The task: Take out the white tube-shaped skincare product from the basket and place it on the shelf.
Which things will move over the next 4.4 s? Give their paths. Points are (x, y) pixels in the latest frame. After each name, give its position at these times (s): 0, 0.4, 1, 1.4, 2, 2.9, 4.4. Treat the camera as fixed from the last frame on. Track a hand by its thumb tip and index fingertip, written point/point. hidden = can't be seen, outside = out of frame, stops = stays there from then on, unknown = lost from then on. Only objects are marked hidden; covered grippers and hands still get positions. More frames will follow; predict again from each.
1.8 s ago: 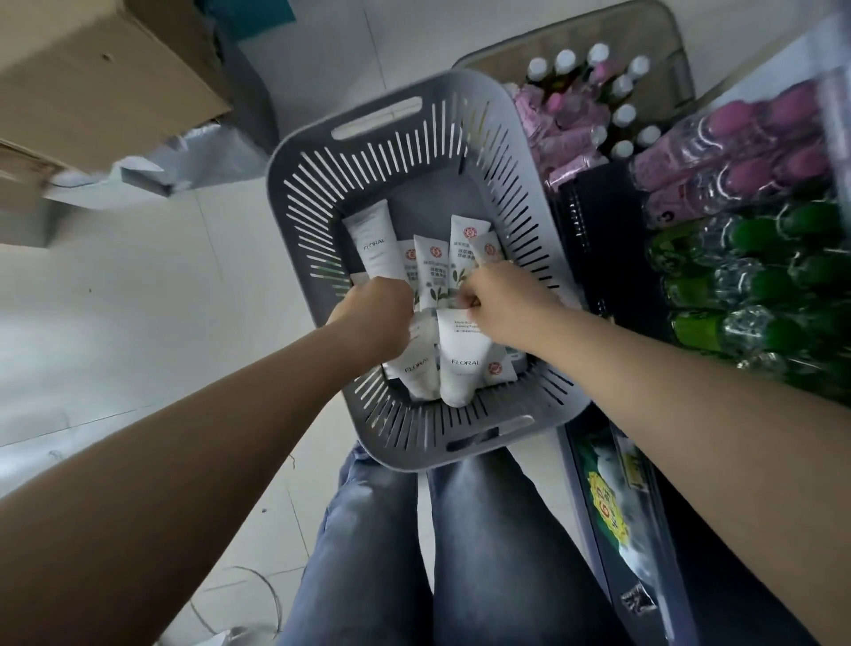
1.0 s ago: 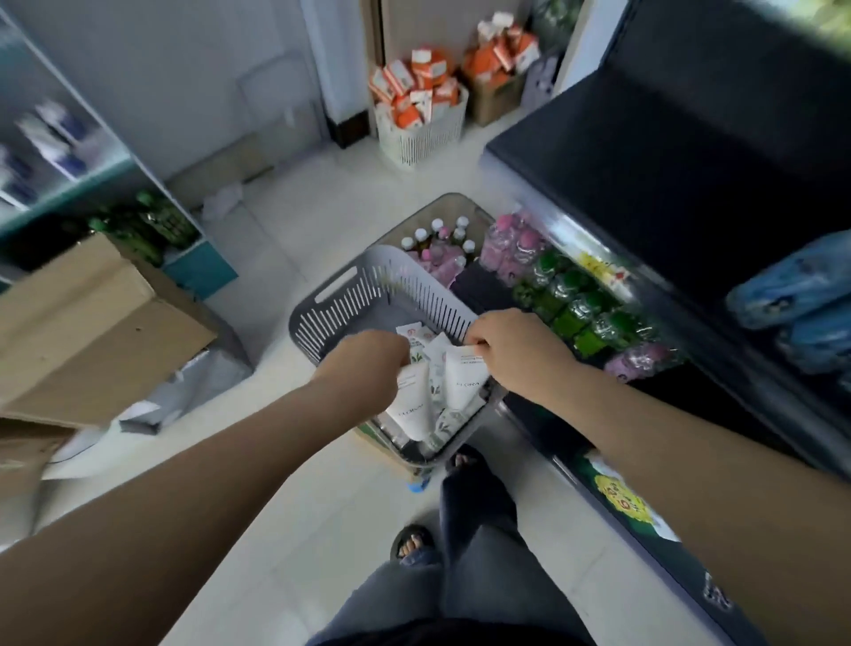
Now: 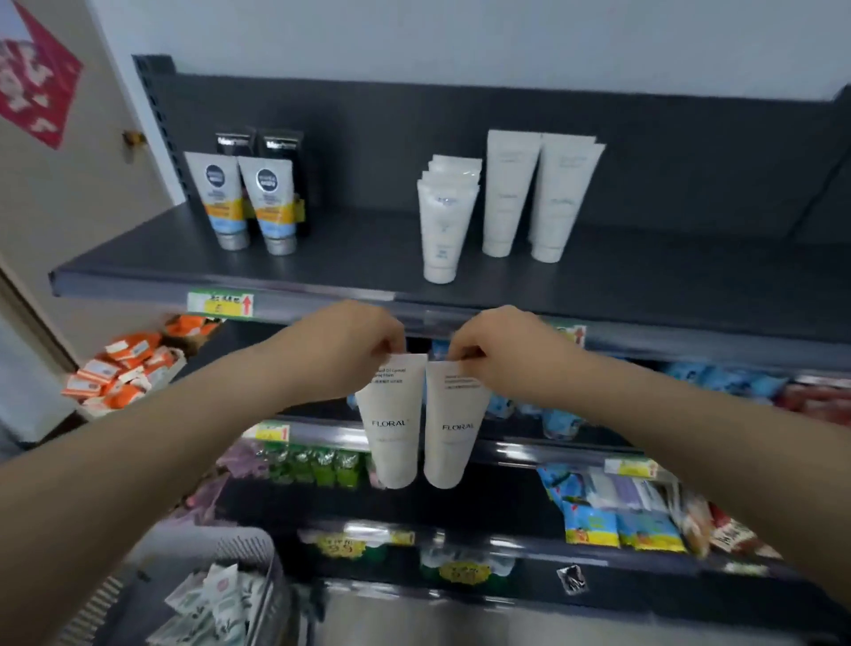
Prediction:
white FLORAL cleanser tube: (392, 421) (539, 298) (565, 193) (551, 185) (542, 185) (546, 187) (489, 205)
white FLORAL cleanser tube: (453, 422) (589, 312) (608, 214) (595, 203) (584, 202) (580, 203) (519, 247)
left hand: (386, 340)/(403, 350) (511, 222)/(528, 240) (535, 130)/(545, 145) (520, 134)/(533, 144) (512, 136)/(523, 146) (517, 142)/(527, 151) (183, 299)/(175, 244)
right hand: (465, 355)/(444, 364) (605, 239)/(578, 244) (630, 145)/(605, 150) (616, 146)/(591, 149) (601, 148)/(575, 152) (596, 152)/(567, 156) (234, 288)/(203, 251)

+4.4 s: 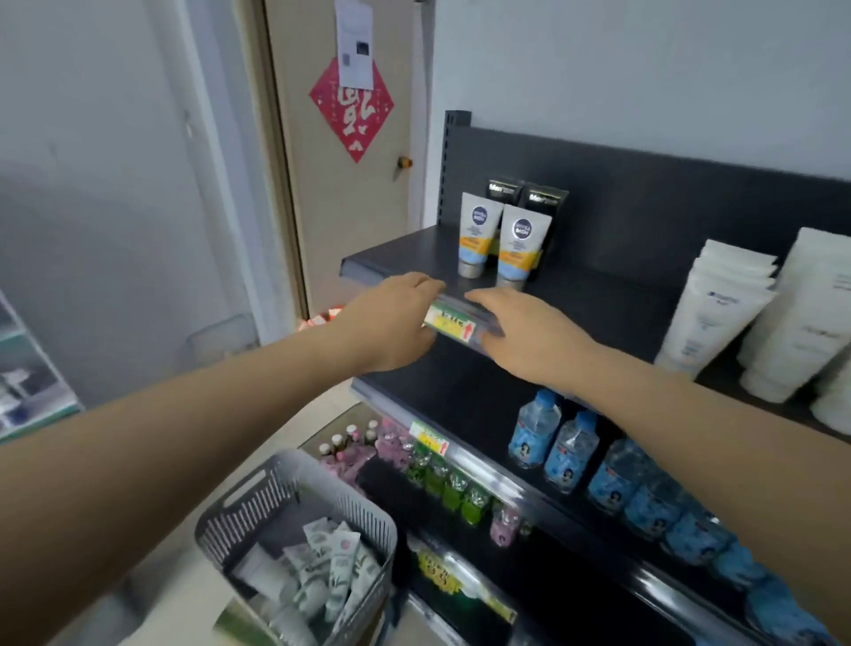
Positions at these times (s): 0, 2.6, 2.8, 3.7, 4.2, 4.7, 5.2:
white FLORAL cleanser tube: (293, 627) outside outside (287, 639) (279, 596) (264, 551) (313, 497)
white FLORAL cleanser tube: (267, 574) (269, 587) (276, 586) (296, 579) (300, 572) (308, 544) (363, 493)
left hand: (436, 323)/(444, 275) (254, 597)/(248, 608) (252, 603)/(252, 608) (254, 583)/(255, 587) (261, 568)/(261, 573) (248, 536)/(250, 541) (316, 437)/(326, 446)
right hand: (477, 328)/(463, 287) (246, 569)/(248, 562) (252, 562)/(256, 556) (287, 534)/(282, 539) (301, 539)/(294, 545) (325, 514)/(314, 517) (401, 450)/(389, 450)

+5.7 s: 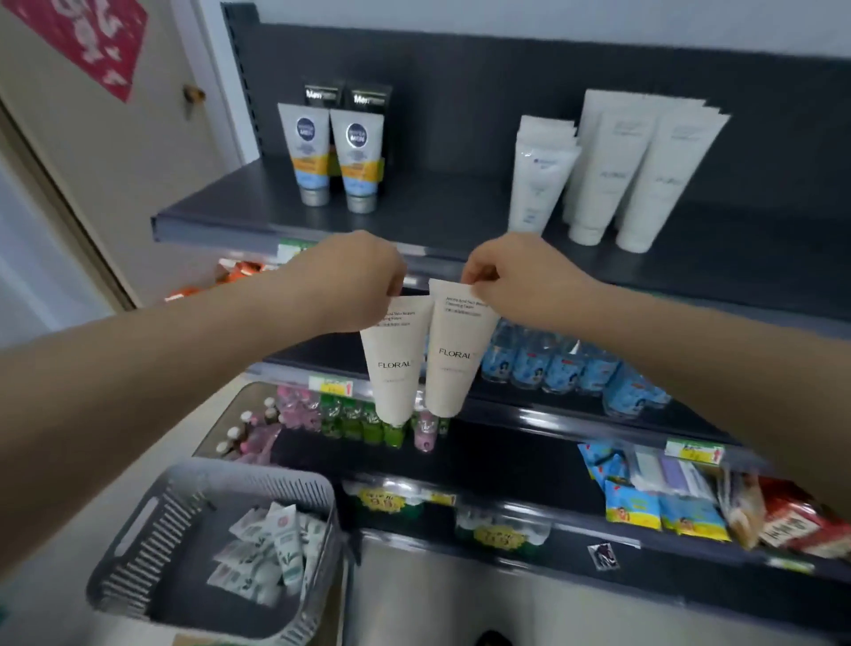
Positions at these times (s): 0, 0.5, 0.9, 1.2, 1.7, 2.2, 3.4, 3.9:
white FLORAL cleanser tube: (395, 361) (588, 248) (662, 191) (681, 174) (660, 172) (647, 172) (643, 153) hidden
white FLORAL cleanser tube: (456, 349) (652, 242) (727, 179) (737, 174) (728, 181) (718, 181) (714, 166) hidden
left hand: (376, 280)/(387, 293) (563, 162)/(574, 179) (645, 100)/(651, 115) (664, 90)/(665, 102) (638, 99)/(639, 111) (620, 102)/(622, 114) (462, 173)/(450, 132) (245, 358)/(216, 292)
right hand: (479, 276)/(458, 284) (683, 157)/(648, 165) (761, 100)/(729, 109) (764, 99)/(731, 110) (751, 114)/(717, 122) (735, 116)/(701, 121) (515, 160)/(498, 134) (286, 359)/(255, 308)

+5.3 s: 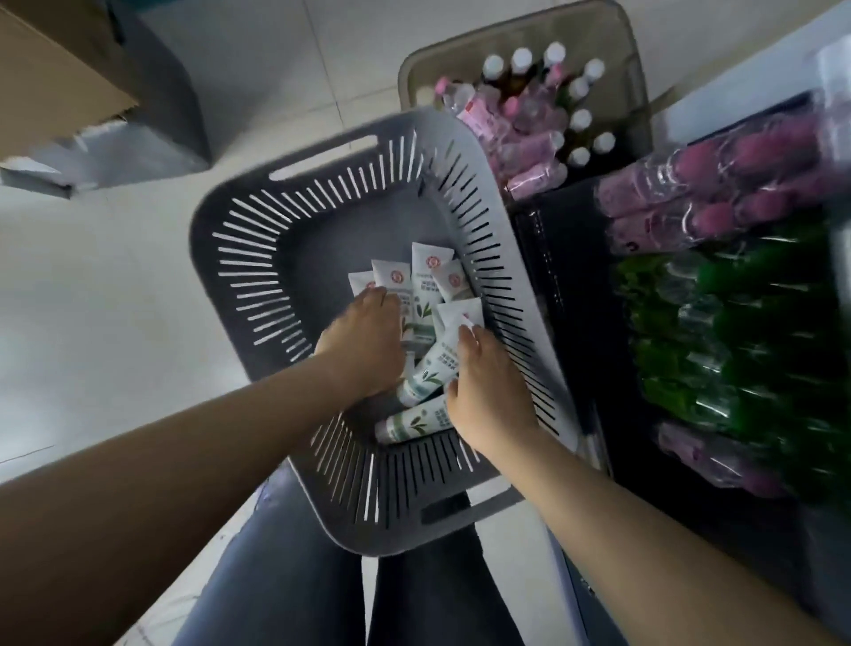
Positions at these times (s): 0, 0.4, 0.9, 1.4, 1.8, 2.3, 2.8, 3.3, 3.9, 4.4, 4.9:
white tube with green leaf print: (396, 293) (398, 327) (397, 326) (393, 333) (399, 364) (448, 531) hidden hidden hidden hidden hidden
white tube with green leaf print: (432, 370) (429, 367) (436, 371) (433, 386) (434, 417) (481, 571) outside hidden hidden hidden hidden
left hand: (392, 345)/(393, 303) (395, 283)/(393, 248) (396, 274)/(390, 267) (393, 309)/(388, 297) (404, 336)/(407, 331) (452, 450)/(464, 445) outside unknown
right hand: (453, 385)/(462, 322) (461, 354)/(468, 305) (480, 347)/(471, 329) (465, 376)/(458, 368) (472, 415)/(465, 399) (543, 568)/(530, 541) outside unknown

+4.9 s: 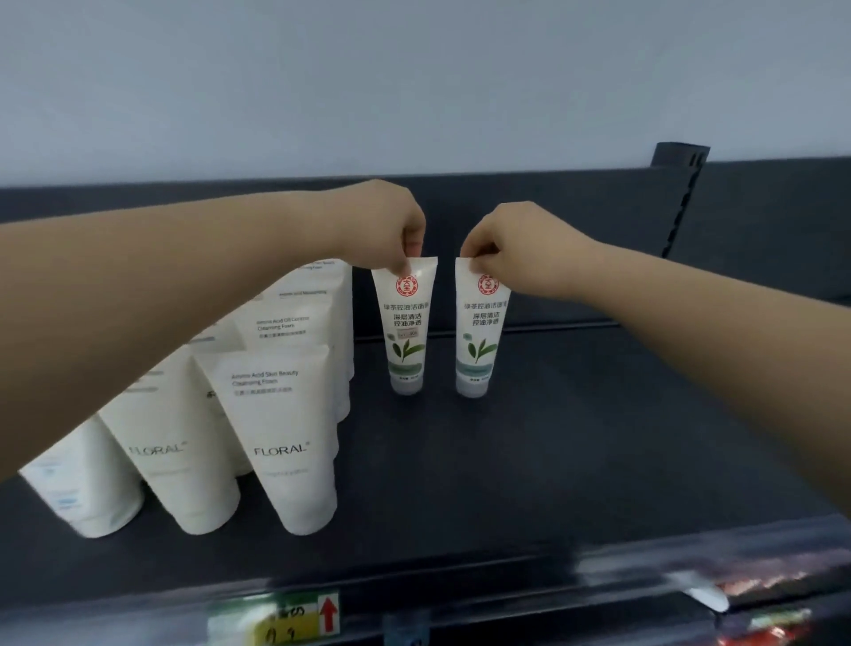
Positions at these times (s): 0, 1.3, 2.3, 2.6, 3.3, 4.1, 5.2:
white tube with green leaf print: (406, 325) (402, 315) (402, 307) stops
white tube with green leaf print: (479, 326) (465, 312) (467, 301) stops
left hand: (411, 270)/(410, 258) (405, 261)/(409, 241) (312, 567)/(281, 430) outside unknown
right hand: (476, 257)/(460, 264) (471, 246)/(452, 237) (369, 511)/(341, 377) outside unknown

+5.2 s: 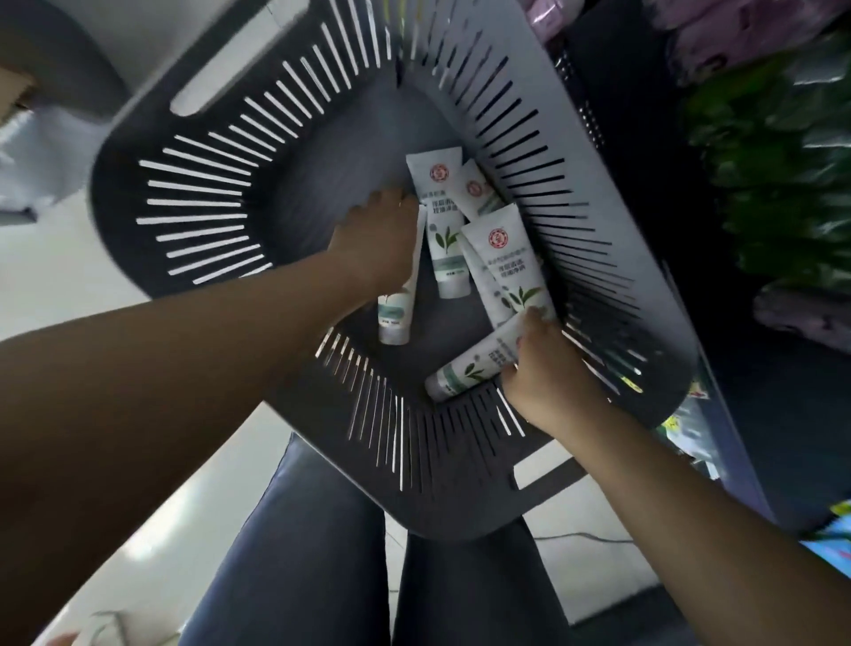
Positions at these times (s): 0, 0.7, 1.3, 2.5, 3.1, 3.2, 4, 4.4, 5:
white tube with green leaf print: (400, 286) (404, 315) (397, 331) outside outside outside hidden hidden hidden
white tube with green leaf print: (480, 360) (480, 357) (450, 344) outside outside outside hidden hidden hidden
left hand: (398, 247)/(406, 203) (395, 248)/(405, 237) (395, 271)/(404, 270) outside unknown
right hand: (507, 362)/(530, 303) (520, 336)/(539, 303) (487, 306)/(492, 312) outside outside outside unknown

